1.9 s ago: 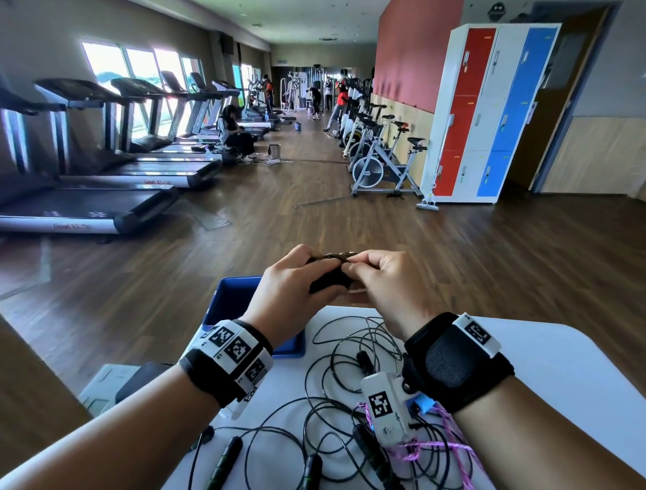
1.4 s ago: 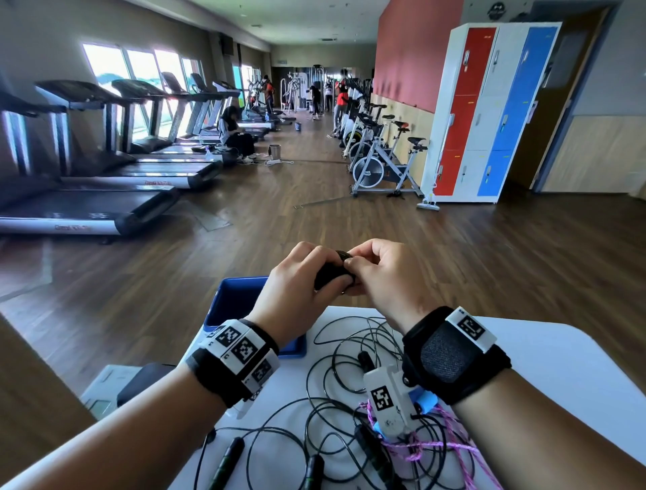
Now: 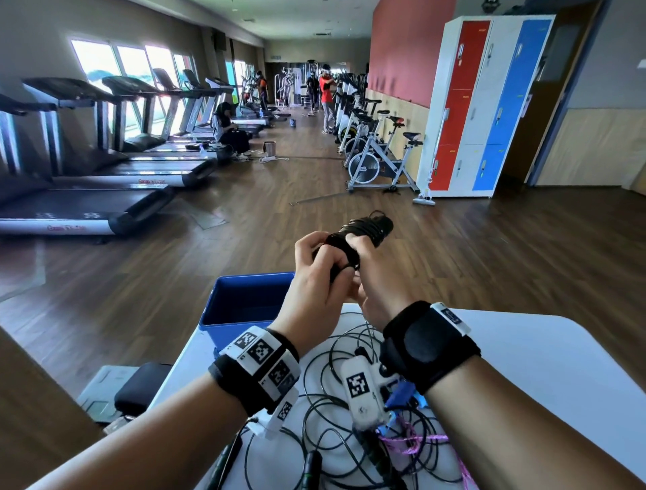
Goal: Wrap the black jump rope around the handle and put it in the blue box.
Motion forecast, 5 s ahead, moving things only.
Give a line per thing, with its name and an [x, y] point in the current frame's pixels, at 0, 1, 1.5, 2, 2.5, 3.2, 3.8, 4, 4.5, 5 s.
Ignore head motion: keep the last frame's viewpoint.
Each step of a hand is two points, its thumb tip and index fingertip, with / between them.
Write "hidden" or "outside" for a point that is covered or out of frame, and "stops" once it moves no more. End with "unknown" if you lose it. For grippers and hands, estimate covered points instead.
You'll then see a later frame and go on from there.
black jump rope: [358, 235] [377, 243] [384, 244] [378, 250] [367, 245] [331, 266] [357, 270] [358, 281] [353, 290] [354, 284]
left hand: [347, 273]/[345, 272] [360, 287]/[356, 282] [337, 268]/[340, 276] [342, 268]/[347, 283] [345, 267]/[336, 242] [312, 234]/[322, 243] [344, 235]/[354, 227] [346, 241]/[359, 235] [335, 244]/[349, 255] [338, 232]/[353, 245]
right hand: [347, 240]/[335, 249] [362, 231]/[350, 246] [374, 226]/[360, 238] [374, 230]/[348, 246] [364, 227]/[343, 248] [353, 243]/[367, 254] [376, 222]/[369, 211] [372, 232]/[362, 228] [352, 247]/[350, 248] [355, 244]/[352, 250]

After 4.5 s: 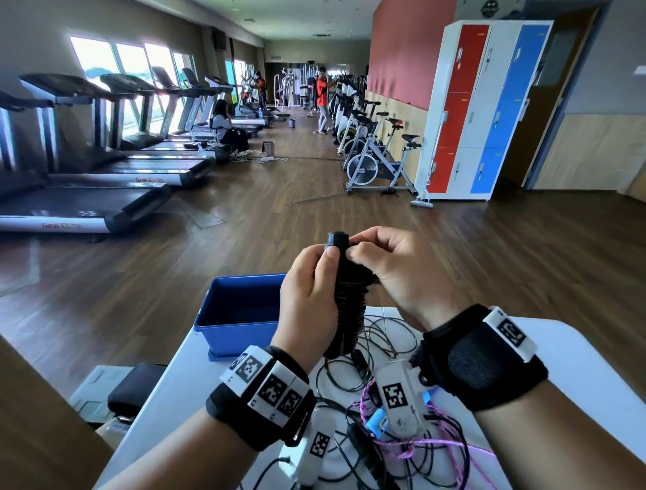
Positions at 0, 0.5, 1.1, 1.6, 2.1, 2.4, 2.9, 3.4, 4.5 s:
black jump rope: [348, 293] [348, 286] [352, 266] [347, 258] [341, 264] [337, 269] [346, 280] [345, 262] [287, 301]
left hand: [330, 246]/[345, 257] [333, 235]/[349, 248] [333, 288]/[354, 262] [338, 232]/[351, 252] [322, 241]/[334, 264] [315, 242]/[331, 273] [323, 247]/[332, 283] [330, 261]/[346, 257] [195, 397]/[202, 395]
right hand: [348, 249]/[346, 251] [351, 247]/[348, 253] [366, 257]/[354, 264] [360, 259]/[350, 258] [355, 241]/[336, 270] [352, 250]/[335, 272] [361, 260]/[341, 291] [362, 246]/[366, 251] [272, 311]/[282, 313]

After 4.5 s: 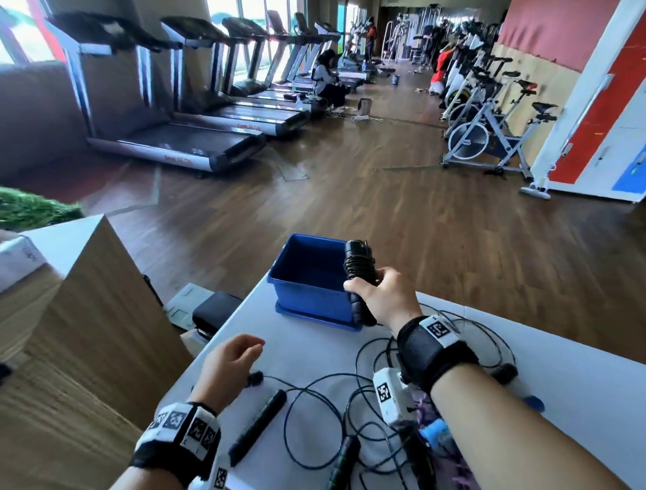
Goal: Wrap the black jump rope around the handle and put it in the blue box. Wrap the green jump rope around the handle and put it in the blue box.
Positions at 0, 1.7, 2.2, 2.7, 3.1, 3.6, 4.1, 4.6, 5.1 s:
black jump rope: [360, 275] hidden hidden [278, 300] stops
blue plastic box: [318, 280] [318, 280] [318, 280] [318, 280] [318, 280] [316, 270] [298, 293] [288, 301] [289, 303]

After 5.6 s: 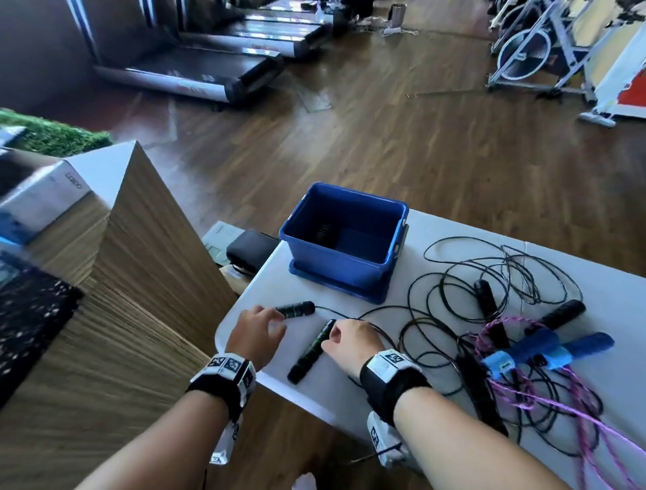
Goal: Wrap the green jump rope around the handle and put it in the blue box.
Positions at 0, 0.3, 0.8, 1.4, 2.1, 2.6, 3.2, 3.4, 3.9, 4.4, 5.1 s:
green-striped jump rope: [308, 333] [309, 333] [325, 337] [380, 336] [491, 285] [545, 223] [574, 214] [587, 212] [583, 158] [552, 124] [531, 121]
left hand: [283, 324]/[281, 320] [279, 320]/[279, 299] [305, 328]/[304, 323] [376, 348]/[389, 319] [555, 360]/[562, 269] [580, 253]/[617, 177] outside/[636, 172] outside outside [633, 138]/[607, 77] [592, 134]/[568, 83]
right hand: [328, 343]/[334, 345] [310, 339]/[329, 344] [319, 334]/[333, 332] [392, 341]/[401, 334] [589, 299]/[567, 301] outside/[629, 211] outside outside outside outside outside

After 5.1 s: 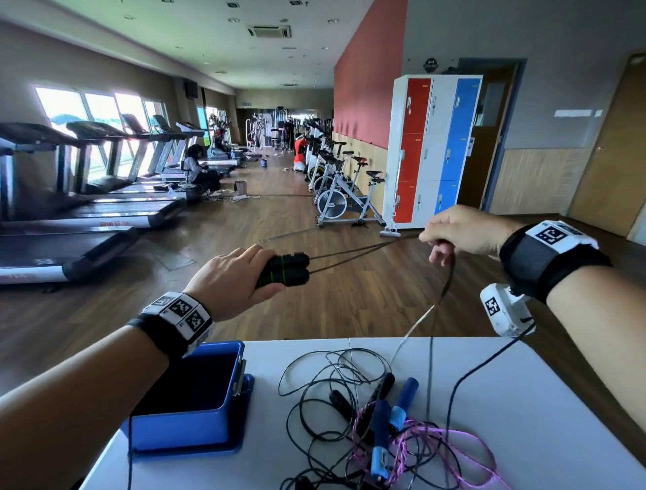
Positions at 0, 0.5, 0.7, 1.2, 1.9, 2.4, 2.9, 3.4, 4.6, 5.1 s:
green-striped jump rope: [286, 270] [312, 282] [326, 291] [339, 294] [332, 283] [331, 270] [325, 273] [339, 276] [337, 240] [324, 246]
left hand: [281, 285]/[271, 258] [307, 300]/[307, 238] [324, 309]/[331, 248] [342, 310]/[344, 241] [326, 300]/[319, 268] [327, 289]/[314, 259] [319, 293]/[309, 262] [330, 296]/[321, 262] [340, 256]/[320, 235] [327, 263]/[307, 241]
right hand: [422, 240]/[437, 251] [380, 185]/[379, 199] [347, 187]/[350, 201] [288, 231]/[300, 244] [362, 231]/[367, 237] [340, 297]/[341, 321] [357, 267]/[369, 277] [352, 237]/[356, 234] [344, 292]/[339, 307] [341, 272]/[344, 294]

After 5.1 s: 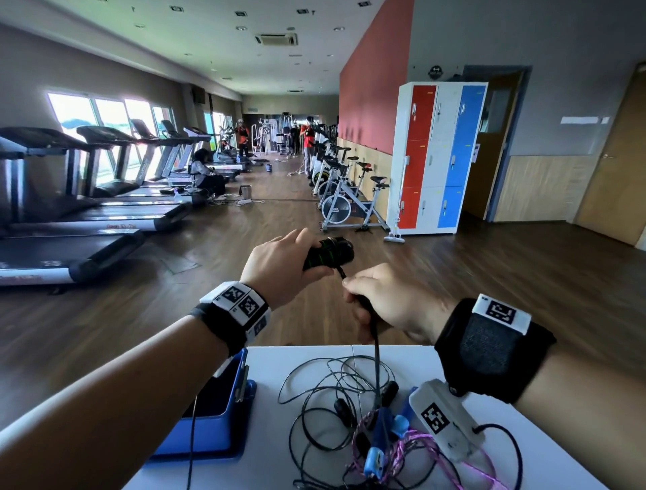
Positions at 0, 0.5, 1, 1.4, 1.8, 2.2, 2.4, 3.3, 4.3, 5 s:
green-striped jump rope: [329, 254] [335, 259] [326, 270] [303, 247] [327, 273] [343, 291] [349, 291] [336, 237] [361, 253] [355, 254]
left hand: [331, 270]/[312, 248] [334, 275]/[317, 251] [324, 286]/[310, 262] [308, 260]/[289, 243] [330, 285]/[317, 259] [337, 309]/[329, 281] [339, 308]/[332, 277] [335, 254]/[323, 227] [356, 265]/[366, 226] [354, 272]/[340, 240]
right hand: [345, 280]/[349, 302] [352, 271]/[359, 291] [341, 253]/[346, 270] [327, 290]/[344, 309] [324, 258]/[341, 276] [350, 226]/[360, 240] [359, 232]/[366, 246] [354, 344]/[347, 357] [371, 256]/[367, 248] [347, 267]/[346, 277]

